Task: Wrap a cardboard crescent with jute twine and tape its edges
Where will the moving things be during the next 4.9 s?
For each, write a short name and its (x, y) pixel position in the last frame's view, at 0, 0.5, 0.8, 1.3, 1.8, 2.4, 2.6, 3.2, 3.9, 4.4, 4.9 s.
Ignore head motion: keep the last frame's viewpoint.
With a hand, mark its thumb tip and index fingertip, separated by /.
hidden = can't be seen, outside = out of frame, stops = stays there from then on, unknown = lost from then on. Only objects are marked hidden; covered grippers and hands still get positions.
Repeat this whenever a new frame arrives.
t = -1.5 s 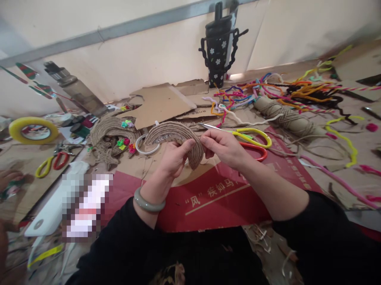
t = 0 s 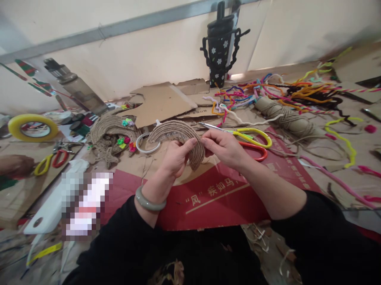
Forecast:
jute-wrapped cardboard crescent: (180, 130) (183, 130) (189, 126) (199, 129) (214, 127) (211, 132) (217, 154) (211, 171) stops
jute twine strand: hidden hidden hidden hidden hidden hidden (185, 131) (188, 134) (187, 130) (194, 131) (197, 137)
left hand: (199, 138)/(197, 140) (205, 142)/(201, 145) (192, 134)/(195, 143) (199, 137)/(199, 143) (185, 127)/(183, 133) (185, 127)/(186, 135) (180, 122)/(183, 131) (175, 121)/(177, 130) (175, 121)/(177, 130) (185, 126)/(185, 134) (194, 131)/(192, 132)
right hand: (199, 139)/(202, 146) (199, 138)/(204, 145) (201, 134)/(209, 142) (209, 128)/(213, 138) (219, 118)/(225, 132) (220, 126)/(216, 129) (212, 143)/(209, 147) (216, 134)/(210, 133) (206, 134)/(199, 132) (208, 133)/(205, 135) (203, 140)/(198, 143)

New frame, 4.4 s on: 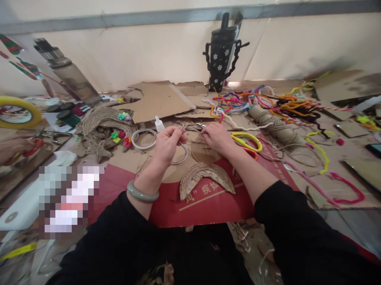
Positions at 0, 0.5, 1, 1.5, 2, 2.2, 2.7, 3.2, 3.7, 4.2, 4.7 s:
jute twine strand: (192, 131) (195, 137) (202, 124) (190, 131) (196, 126) (195, 127) (186, 125) (181, 131) (177, 141) (212, 131) (216, 138)
scissors with yellow and red handles: (235, 140) (235, 140) (235, 140) (235, 140) (235, 140) (235, 140) (231, 140) (262, 150) (206, 132) stops
left hand: (185, 125)/(184, 133) (194, 131)/(191, 131) (181, 126)/(176, 128) (176, 122)/(171, 124) (174, 120)/(169, 125) (169, 118)/(164, 124) (146, 110)/(146, 121) (144, 110)/(144, 122) (168, 122)/(166, 132) (157, 110)/(156, 119) (204, 145)/(194, 144)
right hand: (205, 135)/(201, 136) (200, 140)/(195, 143) (232, 114)/(232, 121) (210, 138)/(205, 139) (227, 128)/(224, 132) (227, 133)/(223, 135) (232, 146)/(230, 138) (268, 156)/(268, 149) (217, 133)/(211, 129) (256, 141)/(256, 150) (236, 144)/(229, 134)

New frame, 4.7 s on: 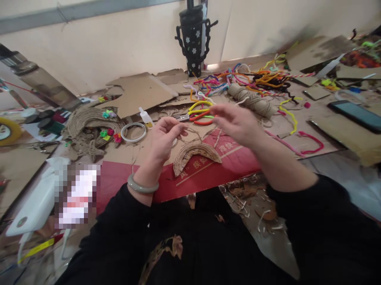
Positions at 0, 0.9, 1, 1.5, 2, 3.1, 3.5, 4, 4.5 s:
jute twine strand: (195, 116) (225, 122) (222, 122) (191, 133) (211, 122) (179, 123) (181, 123) (186, 116) (206, 114)
left hand: (185, 123)/(178, 125) (187, 142)/(185, 142) (186, 142)/(185, 145) (182, 132)/(183, 135) (178, 130)/(179, 134) (179, 123)/(178, 128) (182, 124)/(178, 130) (176, 119)/(175, 126) (177, 121)/(176, 128)
right hand: (214, 118)/(208, 111) (266, 97)/(264, 97) (255, 107)/(248, 103) (201, 131)/(198, 133) (242, 114)/(239, 117) (181, 125)/(179, 128) (183, 123)/(182, 126) (198, 113)/(194, 113) (240, 108)/(235, 106)

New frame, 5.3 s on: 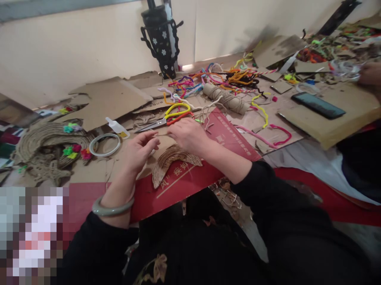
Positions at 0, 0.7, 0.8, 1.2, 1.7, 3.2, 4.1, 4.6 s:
jute twine strand: (162, 135) (172, 121) (172, 120) (173, 116) (165, 121) (171, 120) (162, 129) (160, 128)
left hand: (159, 139)/(158, 134) (143, 129)/(144, 133) (143, 129)/(144, 133) (148, 127)/(149, 138) (132, 124)/(136, 132) (151, 133)/(153, 132) (158, 134)/(161, 138) (156, 133)/(158, 136)
right hand: (169, 133)/(169, 134) (197, 113)/(194, 115) (198, 112)/(195, 117) (198, 101)/(194, 103) (196, 110)/(192, 109) (190, 113)/(185, 110) (164, 125)/(168, 129) (166, 125)/(161, 120)

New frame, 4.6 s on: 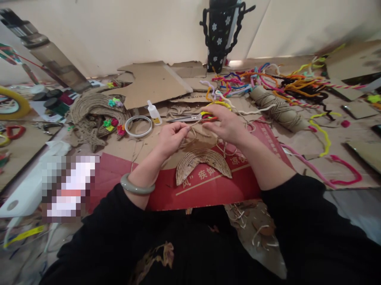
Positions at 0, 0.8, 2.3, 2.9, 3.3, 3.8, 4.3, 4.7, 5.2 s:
jute-wrapped cardboard crescent: (202, 157) (202, 157) (202, 157) (202, 157) (202, 157) (202, 157) (199, 154) (203, 113) (202, 118)
jute twine strand: (196, 123) (198, 120) (197, 126) (196, 123) (191, 125) (190, 129) (188, 131) (197, 129) (197, 131)
left hand: (191, 128)/(191, 131) (187, 122)/(188, 126) (196, 127)/(196, 126) (184, 117)/(182, 119) (187, 121)/(187, 120) (181, 118)/(178, 122) (175, 110)/(177, 122) (194, 130)/(183, 104) (190, 124)/(184, 114)
right hand: (204, 122)/(199, 116) (209, 116)/(209, 124) (199, 127)/(195, 130) (210, 120)/(204, 119) (195, 127)/(190, 129) (207, 131)/(197, 132) (201, 160)/(193, 147) (211, 124)/(214, 108) (208, 127)/(211, 109)

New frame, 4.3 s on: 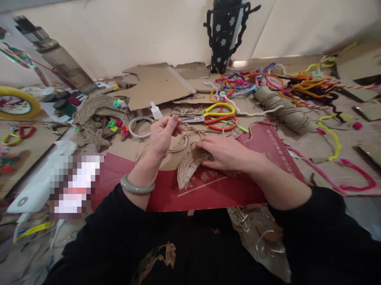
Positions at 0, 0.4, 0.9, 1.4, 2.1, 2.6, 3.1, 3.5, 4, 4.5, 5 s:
jute-wrapped cardboard crescent: (201, 155) (206, 114) (206, 119) (206, 118) (211, 112) (204, 117) (202, 121) (209, 127) (210, 130) (205, 129) (205, 131)
jute twine strand: (190, 132) (200, 130) (200, 132) (200, 132) (202, 130) (201, 131) (202, 130) (221, 116) (211, 121) (206, 137) (205, 138)
left hand: (178, 112)/(180, 123) (196, 132)/(186, 106) (193, 126)/(187, 115) (191, 127)/(186, 114) (191, 128)/(186, 129) (199, 127)/(195, 126) (198, 131)/(189, 111) (202, 135)/(195, 116) (205, 140)/(200, 119) (208, 144)/(203, 121) (208, 144)/(203, 121)
right hand: (203, 162)/(196, 148) (214, 126)/(217, 109) (211, 129)/(214, 110) (212, 128)/(215, 110) (216, 123)/(222, 103) (207, 127)/(211, 109) (207, 126)/(210, 111) (239, 100)/(235, 98) (218, 120)/(217, 122) (208, 133)/(205, 137) (207, 134)/(205, 138)

